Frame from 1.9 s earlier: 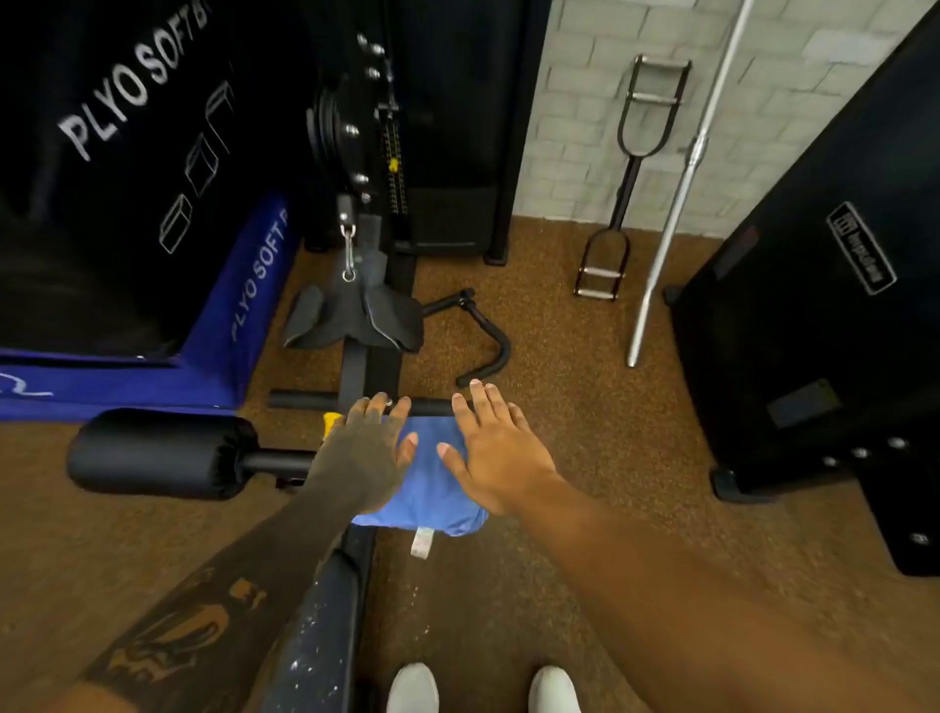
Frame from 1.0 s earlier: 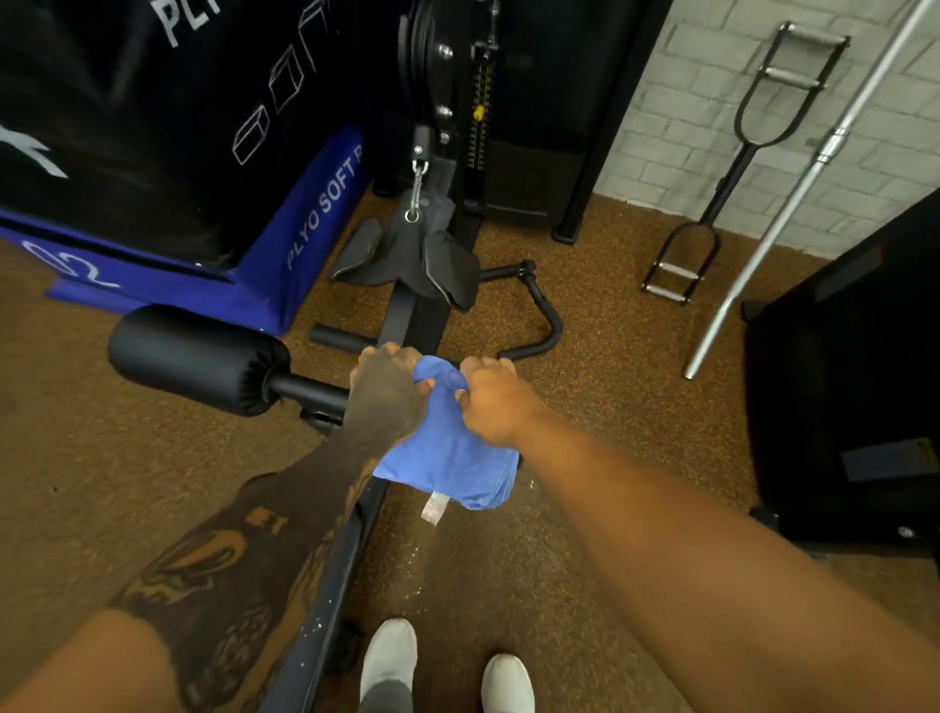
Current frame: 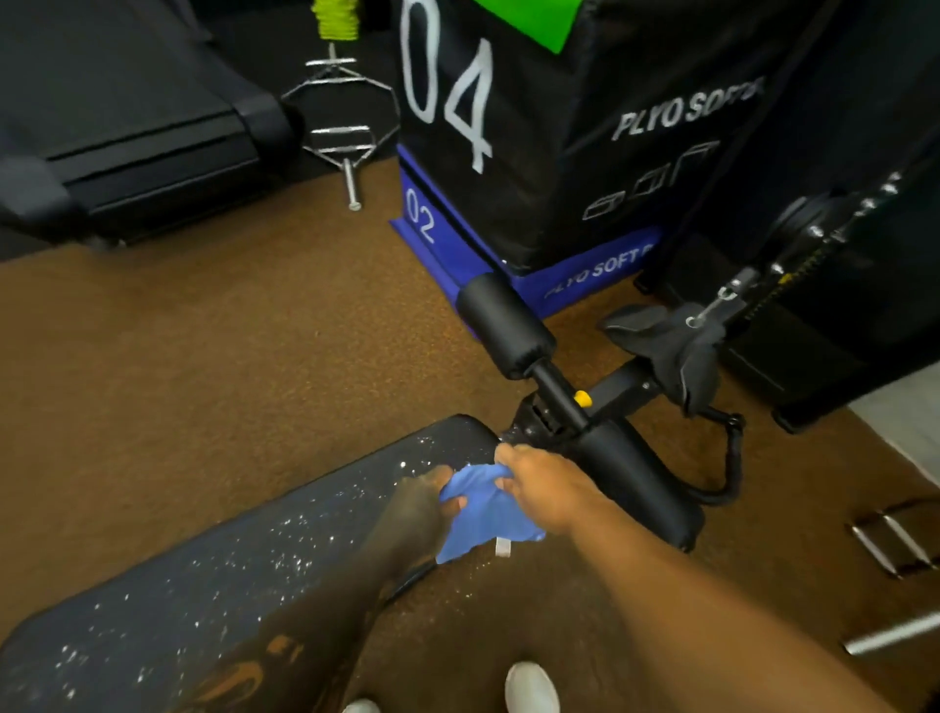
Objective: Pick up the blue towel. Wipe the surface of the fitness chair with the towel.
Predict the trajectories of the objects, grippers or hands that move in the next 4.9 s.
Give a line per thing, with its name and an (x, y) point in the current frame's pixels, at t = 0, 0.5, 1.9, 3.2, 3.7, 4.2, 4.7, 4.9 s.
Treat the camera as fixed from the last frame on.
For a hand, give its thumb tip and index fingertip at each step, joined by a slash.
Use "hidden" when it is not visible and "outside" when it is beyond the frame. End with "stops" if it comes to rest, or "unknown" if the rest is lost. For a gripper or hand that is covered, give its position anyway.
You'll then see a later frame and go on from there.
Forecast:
blue towel: (483, 510) (456, 496) (449, 465) (452, 482) (443, 494) (413, 504) (396, 513) (417, 479)
left hand: (458, 497)/(450, 504) (412, 486)/(404, 482) (375, 512)/(344, 484) (363, 514)/(340, 484) (363, 514)/(339, 484) (348, 518)/(327, 488) (322, 541)/(299, 510) (323, 540)/(298, 508)
right hand: (498, 477)/(505, 474) (459, 455)/(463, 453) (428, 455)/(427, 427) (441, 477)/(433, 450) (431, 502)/(417, 475) (405, 507)/(392, 479) (382, 523)/(369, 491) (405, 475)/(401, 447)

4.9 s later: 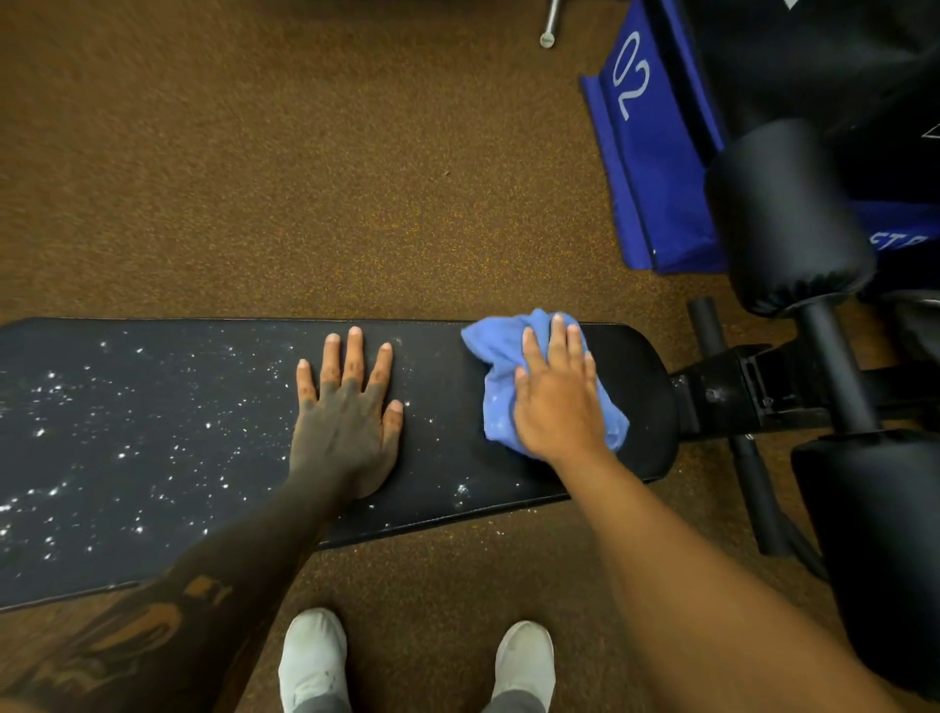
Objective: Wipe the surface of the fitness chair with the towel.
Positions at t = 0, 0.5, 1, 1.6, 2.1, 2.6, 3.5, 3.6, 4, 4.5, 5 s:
blue towel: (543, 382) (536, 420) (518, 446) (546, 441) (599, 410) (600, 380) (489, 362) (442, 381) (432, 383) (451, 380) (368, 368)
left hand: (397, 399)/(379, 343) (392, 398)/(379, 343) (390, 398)/(379, 343) (391, 399)/(380, 344) (397, 400)/(380, 343) (403, 400)/(384, 342) (366, 401)/(341, 347) (363, 402)/(340, 350) (405, 411)/(386, 356) (485, 392)/(471, 330) (383, 387)/(373, 324)
right hand: (528, 370)/(534, 331) (517, 410)/(521, 366) (529, 441)/(537, 395) (556, 437)/(572, 400) (606, 397)/(630, 371) (598, 370)/(623, 343) (474, 349)/(484, 309) (431, 365)/(437, 319) (439, 338)/(444, 306) (516, 346)/(513, 306) (490, 365)/(501, 318)

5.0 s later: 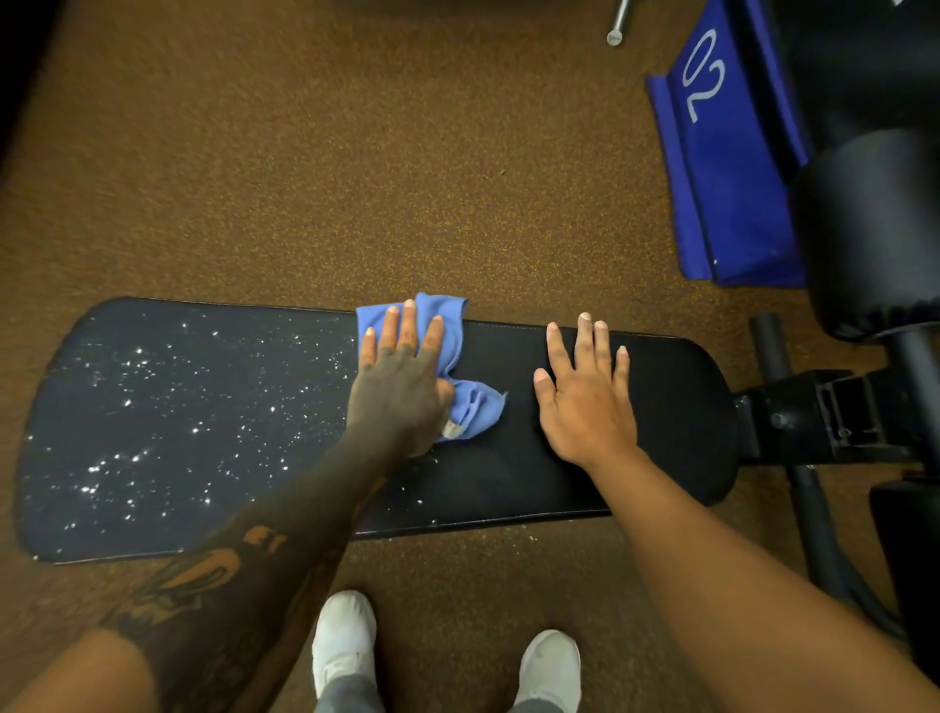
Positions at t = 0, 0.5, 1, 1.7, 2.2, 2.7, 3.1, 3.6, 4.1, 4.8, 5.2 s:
blue towel: (425, 365) (400, 360) (433, 440) (378, 429) (415, 483) (451, 498) (372, 450) (396, 413) (380, 380) (359, 361) (337, 358)
left hand: (438, 385)/(431, 321) (403, 377)/(395, 315) (447, 435)/(445, 373) (399, 428)/(381, 373) (423, 482)/(419, 421) (458, 509)/(451, 444) (377, 431)/(346, 387) (399, 406)/(410, 355) (388, 366)/(371, 308) (206, 404)/(171, 354) (181, 398)/(156, 349)
right hand: (545, 371)/(559, 324) (544, 369)/(560, 323) (543, 368)/(560, 323) (544, 368)/(561, 322) (545, 358)/(557, 316) (544, 358)/(557, 317) (544, 358)/(558, 316) (542, 358)/(558, 316) (519, 348)/(538, 308) (314, 354)/(321, 308) (308, 361)/(312, 321)

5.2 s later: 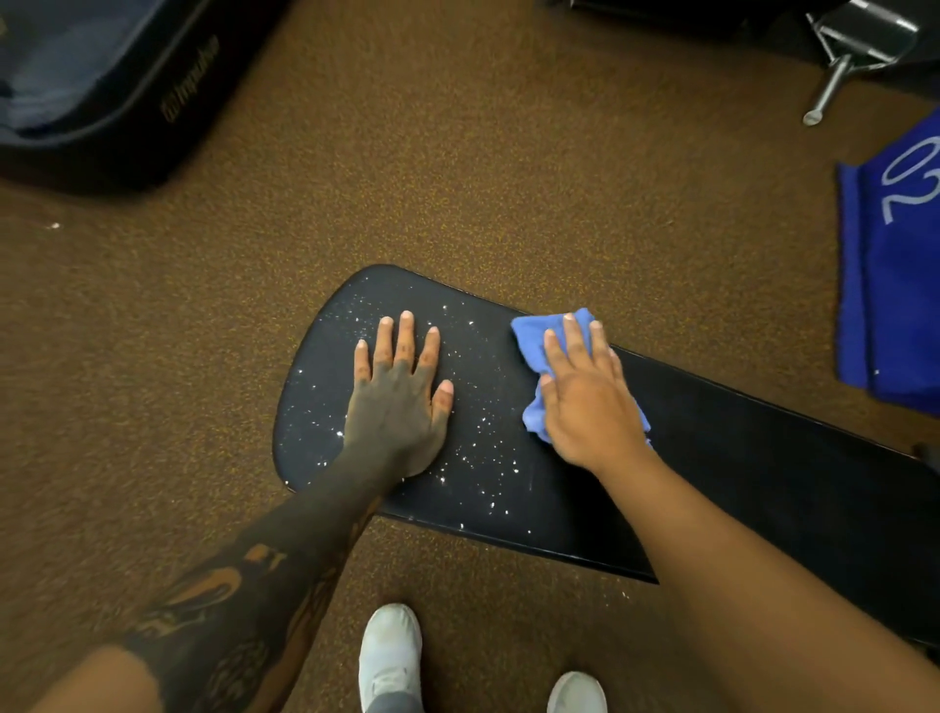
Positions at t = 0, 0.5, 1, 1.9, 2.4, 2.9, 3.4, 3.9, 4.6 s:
blue towel: (576, 379) (561, 373) (551, 379) (557, 446) (535, 475) (582, 516) (543, 469) (497, 463) (434, 423)
left hand: (444, 378)/(426, 325) (436, 375)/(417, 323) (438, 378)/(424, 328) (438, 388)/(432, 330) (436, 388)/(432, 331) (436, 390)/(432, 331) (429, 380)/(428, 328) (399, 369)/(405, 321) (383, 369)/(396, 322)
right hand: (552, 375)/(555, 337) (536, 343)/(552, 311) (533, 351)/(552, 316) (542, 417)/(568, 383) (533, 450)/(563, 420) (567, 503)/(588, 479) (532, 447)/(562, 418) (486, 446)/(508, 416) (421, 387)/(445, 343)

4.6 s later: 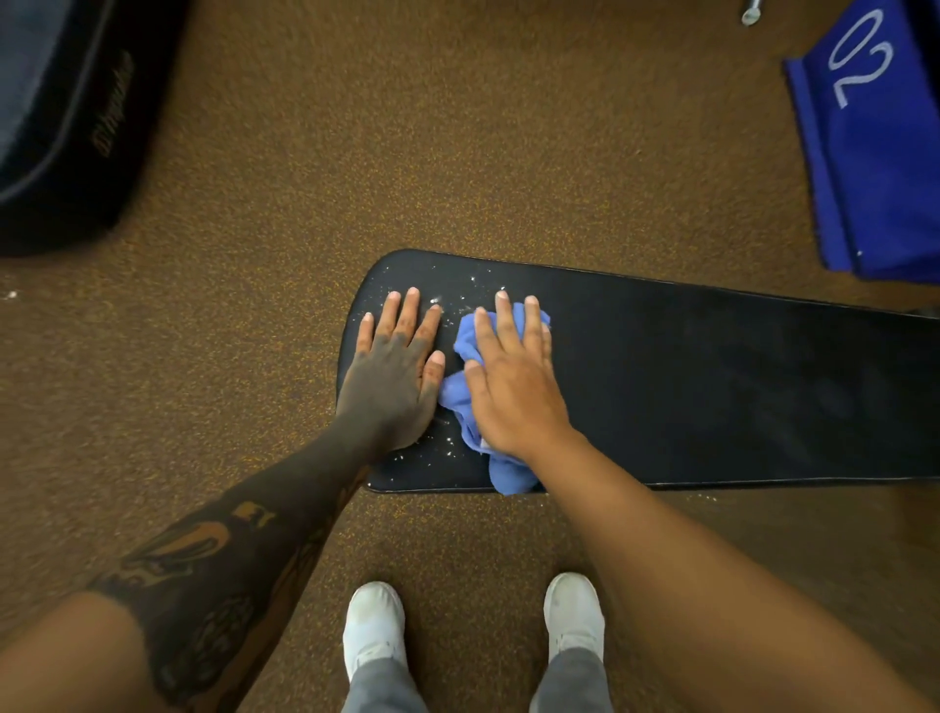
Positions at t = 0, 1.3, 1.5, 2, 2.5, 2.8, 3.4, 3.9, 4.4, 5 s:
blue towel: (495, 393) (514, 387) (517, 367) (472, 343) (438, 321) (435, 302) (405, 329) (413, 353) (411, 430) (446, 446)
left hand: (435, 352)/(430, 304) (544, 379)/(547, 333) (536, 358)/(539, 313) (513, 351)/(503, 289) (465, 320)/(446, 265) (460, 308)/(443, 244) (438, 322)/(423, 273) (442, 345)/(437, 298) (445, 420)/(430, 367) (479, 463)/(474, 404)
right hand: (476, 360)/(483, 313) (588, 322)/(602, 278) (589, 322)/(604, 279) (588, 321)/(603, 278) (588, 320)/(604, 278) (588, 321)/(604, 280) (585, 322)/(603, 278) (512, 327)/(515, 278) stops

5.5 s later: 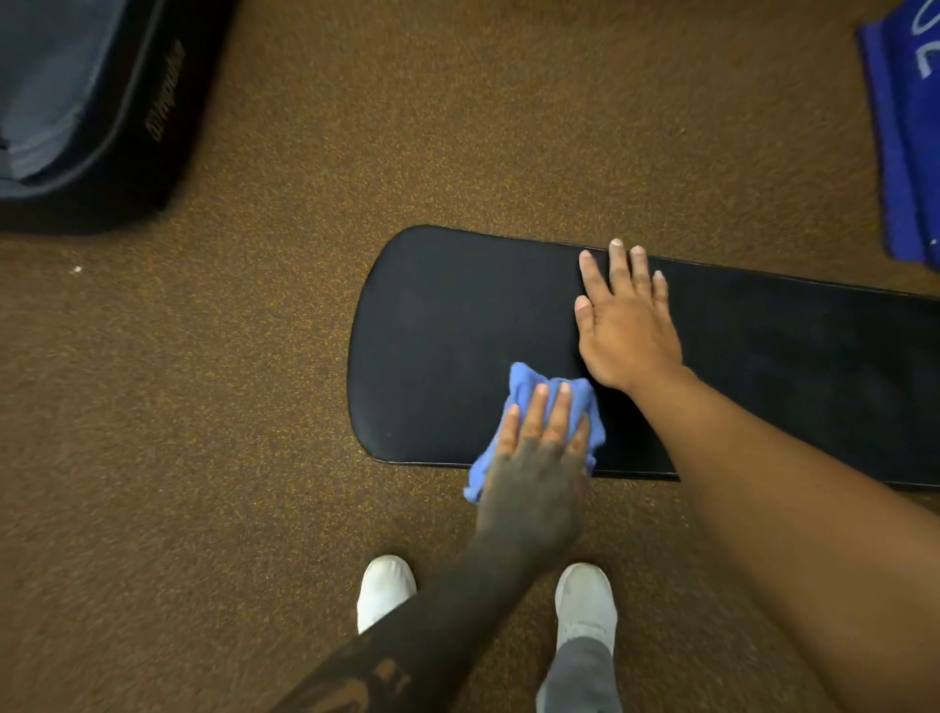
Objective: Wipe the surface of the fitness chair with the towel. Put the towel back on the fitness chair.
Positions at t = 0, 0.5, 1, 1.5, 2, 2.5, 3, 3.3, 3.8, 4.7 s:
blue towel: (539, 431) (559, 422) (445, 402) (342, 386) (382, 335) (409, 357) (454, 338) (448, 341) (460, 346) hidden
left hand: (563, 464)/(562, 401) (599, 447)/(594, 386) (432, 379)/(403, 333) (375, 376)/(362, 332) (427, 324)/(423, 286) (458, 312)/(451, 277) (431, 308)/(406, 264) (426, 300)/(387, 296) (466, 274)/(463, 271) unknown
right hand: (585, 298)/(590, 252) (608, 304)/(608, 260) (619, 305)/(623, 260) (619, 307)/(623, 262) (619, 306)/(623, 261) (619, 306)/(622, 262) (573, 294)/(587, 259) (448, 304)/(485, 294) (462, 315)/(472, 286) unknown

